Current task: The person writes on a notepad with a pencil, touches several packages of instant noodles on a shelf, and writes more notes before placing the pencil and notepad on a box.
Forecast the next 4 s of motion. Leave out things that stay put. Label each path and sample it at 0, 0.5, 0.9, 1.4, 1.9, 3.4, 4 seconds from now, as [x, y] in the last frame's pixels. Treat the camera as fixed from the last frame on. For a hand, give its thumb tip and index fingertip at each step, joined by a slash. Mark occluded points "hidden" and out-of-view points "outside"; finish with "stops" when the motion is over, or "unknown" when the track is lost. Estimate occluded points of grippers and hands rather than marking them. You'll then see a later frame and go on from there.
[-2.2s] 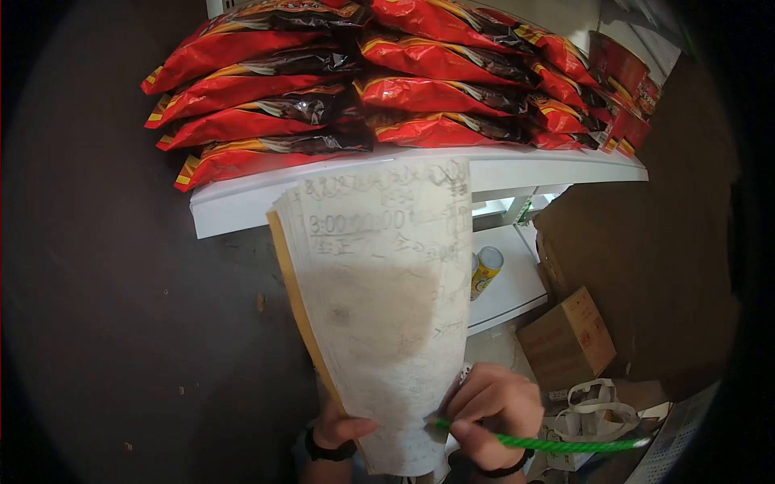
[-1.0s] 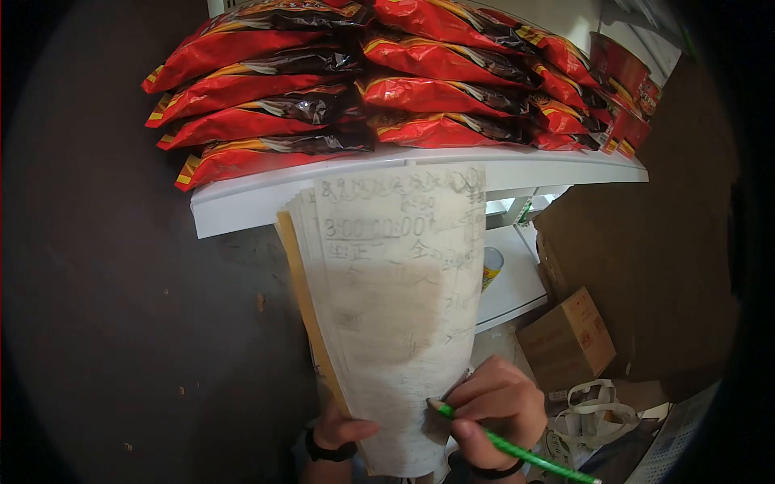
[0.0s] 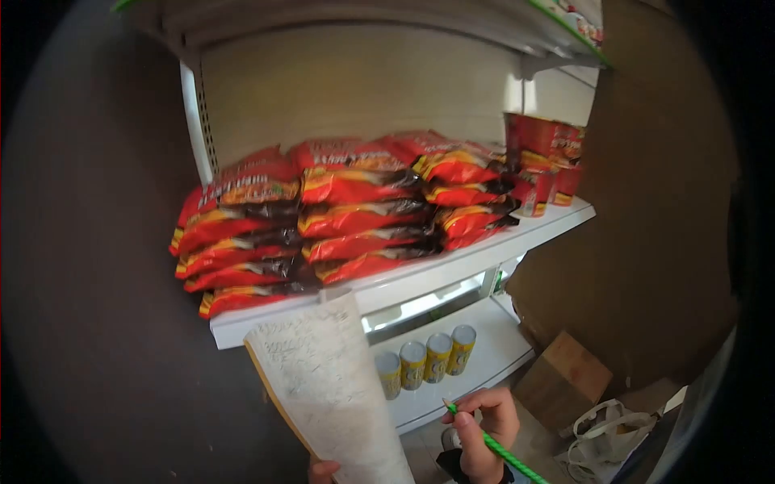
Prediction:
white paper notepad: [333, 393] [337, 386] [376, 388] [438, 395] [459, 387] [438, 370] [404, 396]
green pencil: [496, 448] [452, 463] [515, 472] [534, 414] [558, 404] [510, 409] [468, 430]
left hand: [340, 466]/[351, 430] [356, 449]/[350, 417] [384, 453]/[383, 416] [407, 455]/[421, 425] [416, 421]/[401, 389] [404, 408]/[378, 387] [408, 409]/[406, 394]
right hand: [455, 419]/[466, 409] [407, 468]/[421, 407] [468, 457]/[485, 408] [469, 412]/[451, 391] [527, 374]/[528, 357] [474, 382]/[469, 377] [450, 402]/[450, 387]

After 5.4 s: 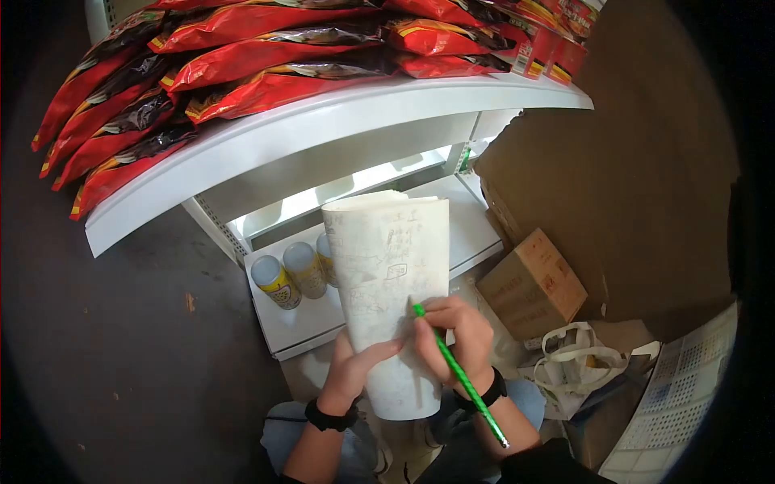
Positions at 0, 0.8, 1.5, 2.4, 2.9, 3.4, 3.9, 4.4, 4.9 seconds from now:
white paper notepad: [390, 302] [387, 303] [385, 304] [385, 302] [385, 301] [383, 302] [379, 304] [374, 302] [387, 305]

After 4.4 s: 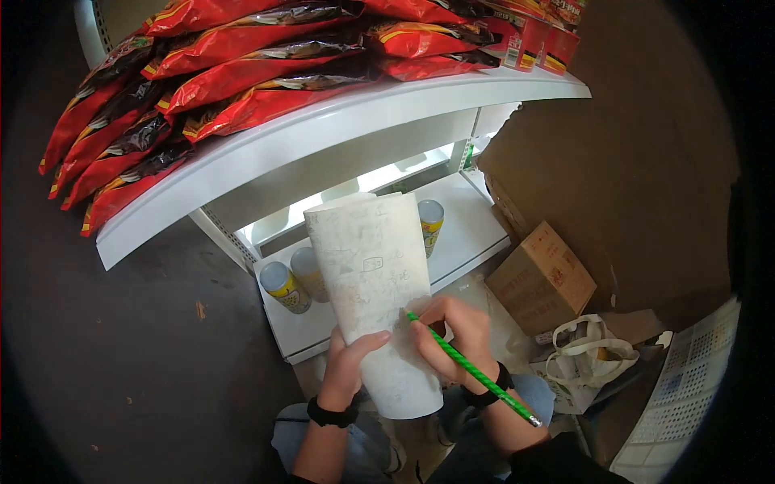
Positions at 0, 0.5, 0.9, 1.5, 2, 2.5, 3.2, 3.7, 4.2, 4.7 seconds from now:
white paper notepad: [375, 302] [389, 305] [384, 304] [378, 303] [376, 303] [383, 306] [384, 306] [380, 306] [382, 306] [404, 314]
green pencil: [470, 367] [454, 362] [457, 362] [486, 340] [479, 345] [467, 353] [464, 351] [462, 352] [471, 347] [500, 332]
right hand: [417, 327]/[428, 325] [406, 325]/[419, 318] [405, 325]/[418, 319] [442, 295]/[453, 296] [436, 300]/[450, 300] [421, 313]/[431, 307] [416, 312]/[427, 307] [415, 313]/[426, 308] [411, 318]/[422, 314] [458, 291]/[469, 291]

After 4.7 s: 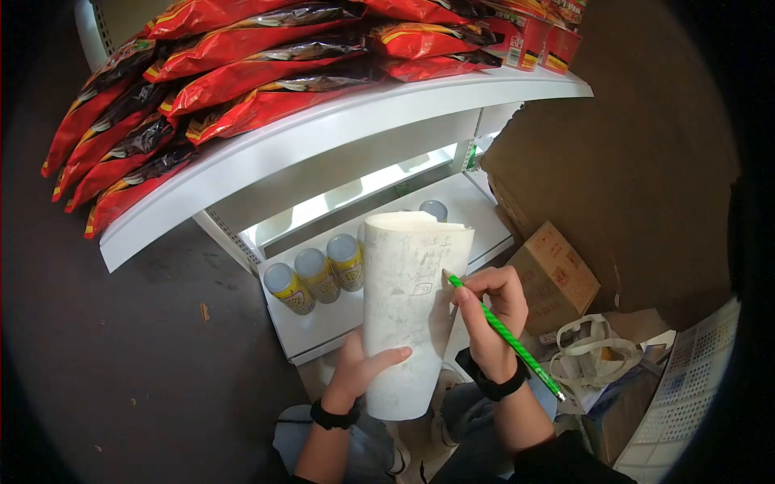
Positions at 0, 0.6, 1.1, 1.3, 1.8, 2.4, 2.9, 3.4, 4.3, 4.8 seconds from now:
right hand: [462, 292]/[473, 291] [461, 292]/[474, 293] [462, 289]/[476, 291] [466, 286]/[479, 286] [471, 284]/[483, 286] [466, 288]/[476, 290] [473, 282]/[483, 284] stops

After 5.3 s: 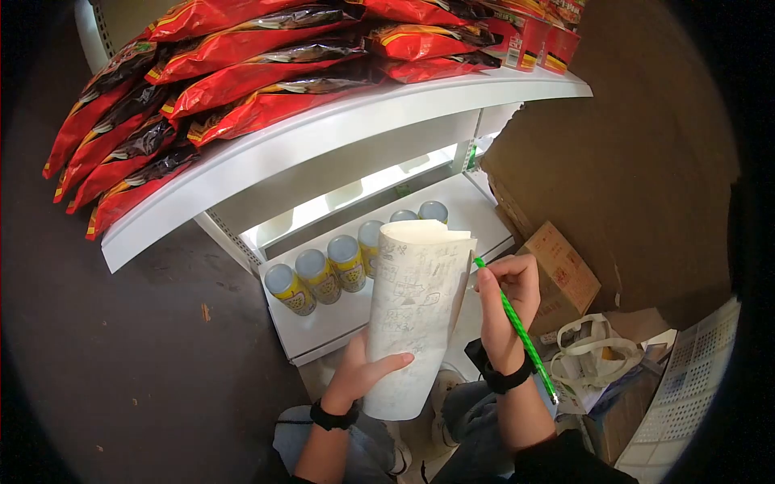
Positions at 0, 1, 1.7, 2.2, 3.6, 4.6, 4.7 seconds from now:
white paper notepad: [412, 318] [410, 320] [399, 319] [384, 295] [334, 331] [314, 315] [316, 313]
green pencil: [516, 324] [511, 327] [510, 329] [515, 332] [454, 353] [453, 22] [449, 19]
left hand: [410, 356]/[404, 323] [407, 356]/[402, 325] [395, 364]/[396, 332] [379, 352]/[380, 328] [306, 343]/[306, 318] [276, 336]/[287, 309] [276, 336]/[289, 309]
right hand: [479, 276]/[491, 279] [474, 280]/[487, 281] [465, 281]/[475, 280] [482, 284]/[471, 273] [410, 321]/[410, 304] outside outside

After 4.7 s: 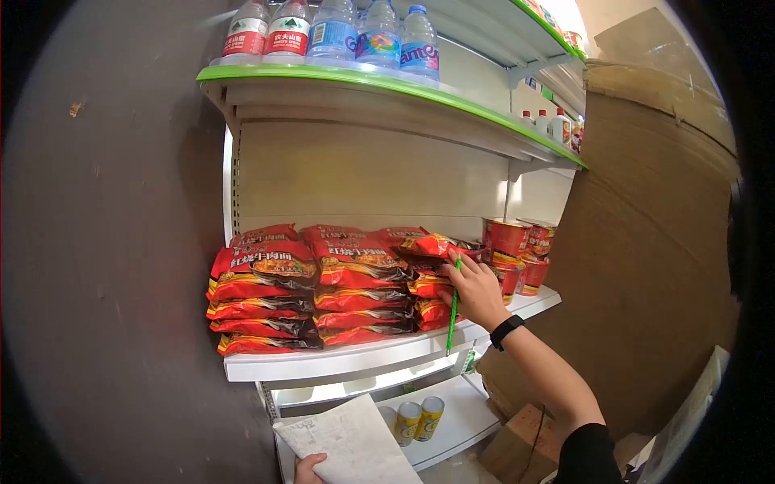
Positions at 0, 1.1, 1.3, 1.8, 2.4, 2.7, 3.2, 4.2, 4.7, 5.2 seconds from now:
white paper notepad: [351, 448] [357, 455] [355, 456] [355, 455] [354, 456] [358, 457] [358, 456] [361, 460] [362, 465] [363, 466]
green pencil: [454, 305] [496, 297] [492, 301] [513, 292] [509, 295] [530, 270] [468, 297] [374, 325] [381, 306] [405, 296]
red instant noodle packet: [431, 247] [451, 278] [451, 285] [462, 286] [460, 285] [482, 235] [436, 258] [445, 260] [445, 260] hidden
red instant noodle packet: [361, 265] [361, 265] [361, 265] [361, 265] [361, 265] [361, 265] [361, 265] [357, 262] [365, 256] [364, 285]
right hand: [450, 289]/[450, 265] [485, 288]/[481, 259] [485, 291]/[481, 264] [498, 283]/[493, 260] [503, 278]/[491, 260] [515, 255]/[514, 229] [454, 277]/[457, 253] [376, 303]/[370, 291] [385, 288]/[383, 274] [407, 270]/[391, 249]

